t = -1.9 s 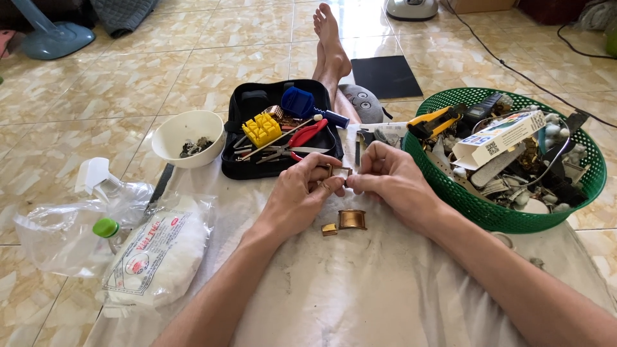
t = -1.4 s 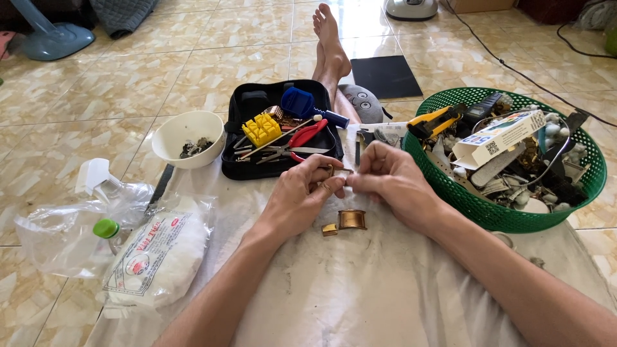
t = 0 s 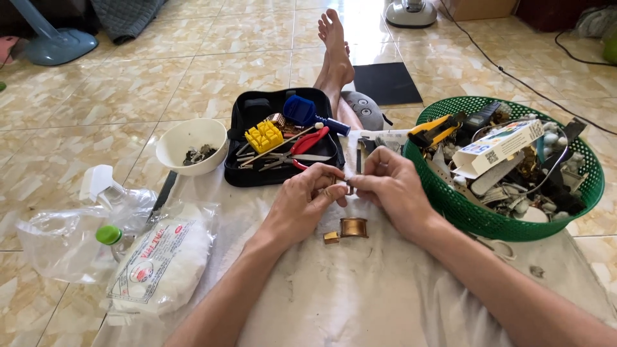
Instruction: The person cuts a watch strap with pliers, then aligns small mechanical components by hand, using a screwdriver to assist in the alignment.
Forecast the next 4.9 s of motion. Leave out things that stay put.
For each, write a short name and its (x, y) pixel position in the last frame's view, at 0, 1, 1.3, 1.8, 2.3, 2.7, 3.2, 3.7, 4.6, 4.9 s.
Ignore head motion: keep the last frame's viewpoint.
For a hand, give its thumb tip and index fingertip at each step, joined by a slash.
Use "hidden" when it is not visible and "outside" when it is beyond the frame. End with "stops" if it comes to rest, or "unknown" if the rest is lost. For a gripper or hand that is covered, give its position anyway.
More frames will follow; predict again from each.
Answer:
left hand: (344, 189)/(346, 181) (348, 190)/(346, 201) (346, 192)/(346, 205) (346, 190)/(345, 197) (347, 189)/(346, 200) (343, 189)/(344, 184) (341, 190)/(341, 177) stops
right hand: (353, 179)/(363, 174) (349, 191)/(358, 186) (348, 184)/(360, 179) (350, 180)/(360, 177) (350, 182)/(359, 180) (351, 182)/(361, 181) (350, 182)/(361, 180) (349, 184)/(352, 178) stops

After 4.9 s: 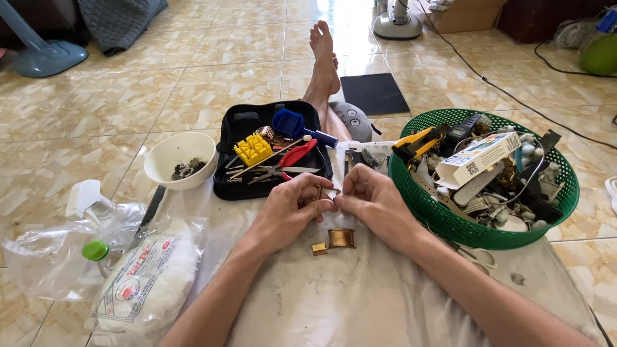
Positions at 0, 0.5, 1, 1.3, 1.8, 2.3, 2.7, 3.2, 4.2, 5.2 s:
small gold rectangular watch frame: (328, 195) (327, 193) (328, 194) (327, 192) (323, 187) (323, 189) (324, 188) (323, 189) (321, 188) (315, 194)
left hand: (331, 207)/(333, 188) (330, 203)/(331, 185) (332, 205)/(335, 185) (333, 203)/(334, 183) (327, 195)/(328, 177) (328, 198)/(329, 178) (328, 199)/(330, 176) (327, 199)/(330, 178) (324, 197)/(327, 177) (327, 199)/(328, 187)
right hand: (340, 201)/(343, 193) (340, 198)/(346, 191) (343, 190)/(350, 186) (340, 196)/(344, 187) (339, 191)/(334, 191) (340, 188)/(337, 188) (340, 189)/(339, 186) (338, 192)/(337, 191) (373, 172)/(364, 159) (344, 191)/(346, 174)

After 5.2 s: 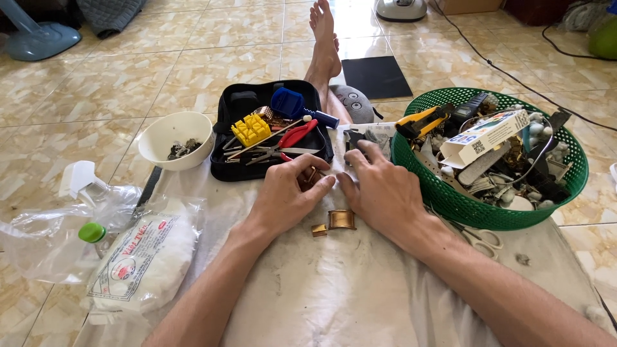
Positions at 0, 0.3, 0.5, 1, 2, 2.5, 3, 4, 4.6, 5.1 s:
small dark sandpaper piece: (355, 140) (357, 144) (346, 143) (322, 157) (331, 176) (306, 157) (332, 170) (344, 163) (356, 152) (344, 158)
left hand: (328, 182)/(330, 170) (326, 181)/(329, 172) (330, 180)/(331, 172) (321, 170)/(321, 162) (332, 174)/(329, 169) (317, 153)/(319, 156) (318, 160)/(320, 153) (334, 185)/(333, 182) (330, 160)/(336, 147) (336, 168)/(336, 143)
right hand: (346, 174)/(349, 157) (347, 177)/(345, 163) (343, 174)/(340, 151) (346, 180)/(319, 161) (342, 170)/(333, 172) (369, 148)/(362, 136) (346, 172)/(340, 181) (343, 175)/(345, 185) (352, 164)/(351, 161) (341, 176)/(342, 142)

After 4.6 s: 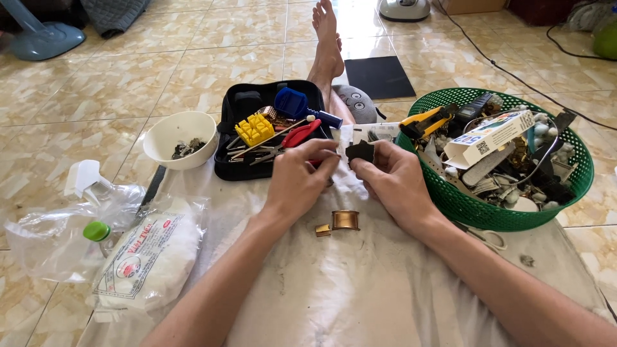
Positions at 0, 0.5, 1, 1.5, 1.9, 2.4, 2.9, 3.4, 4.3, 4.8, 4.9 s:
small dark sandpaper piece: (360, 152) (348, 158) (343, 163) (341, 163) (341, 165) (341, 167) (340, 167) (343, 165) (341, 174) stops
left hand: (334, 160)/(340, 147) (340, 168)/(340, 144) (339, 179)/(336, 152) (337, 179)/(334, 157) (336, 176)/(336, 158) (338, 172)/(339, 160) (335, 166)/(339, 160) (336, 166)/(339, 160) (331, 190)/(322, 177) (332, 195)/(326, 182) (335, 199)/(325, 181)
right hand: (356, 164)/(355, 161) (344, 176)/(345, 143) (344, 183)/(343, 144) (342, 176)/(342, 148) (345, 172)/(343, 154) (347, 175)/(342, 166) (347, 172)/(343, 167) (353, 164)/(346, 162) (349, 178)/(349, 156) (348, 177)/(342, 170) (347, 178)/(342, 172)

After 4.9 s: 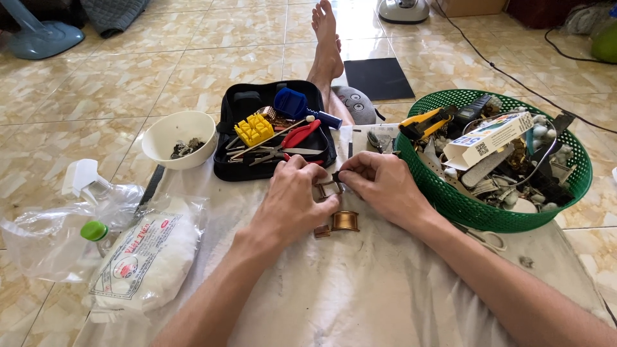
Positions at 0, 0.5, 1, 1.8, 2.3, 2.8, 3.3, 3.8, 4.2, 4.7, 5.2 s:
small gold rectangular watch frame: (330, 188) (328, 183) (329, 177) stops
left hand: (334, 199)/(324, 181) (332, 192)/(323, 161) (329, 193)/(334, 170) stops

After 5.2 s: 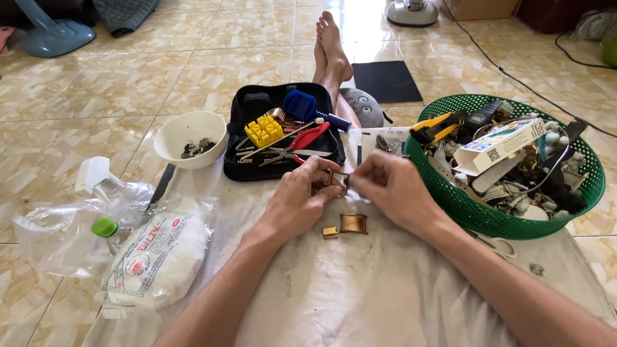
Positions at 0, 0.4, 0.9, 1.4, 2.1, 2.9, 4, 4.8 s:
small dark sandpaper piece: (348, 180) (347, 184) (348, 179) (350, 175) (348, 179) (346, 184) (349, 178) (353, 167)
right hand: (354, 184)/(353, 179) (355, 185)/(354, 184) (356, 181)/(355, 179) (358, 176)/(358, 174) (352, 183)/(353, 176) (353, 189)/(355, 184) (357, 182)/(357, 178) (362, 167)/(359, 165)

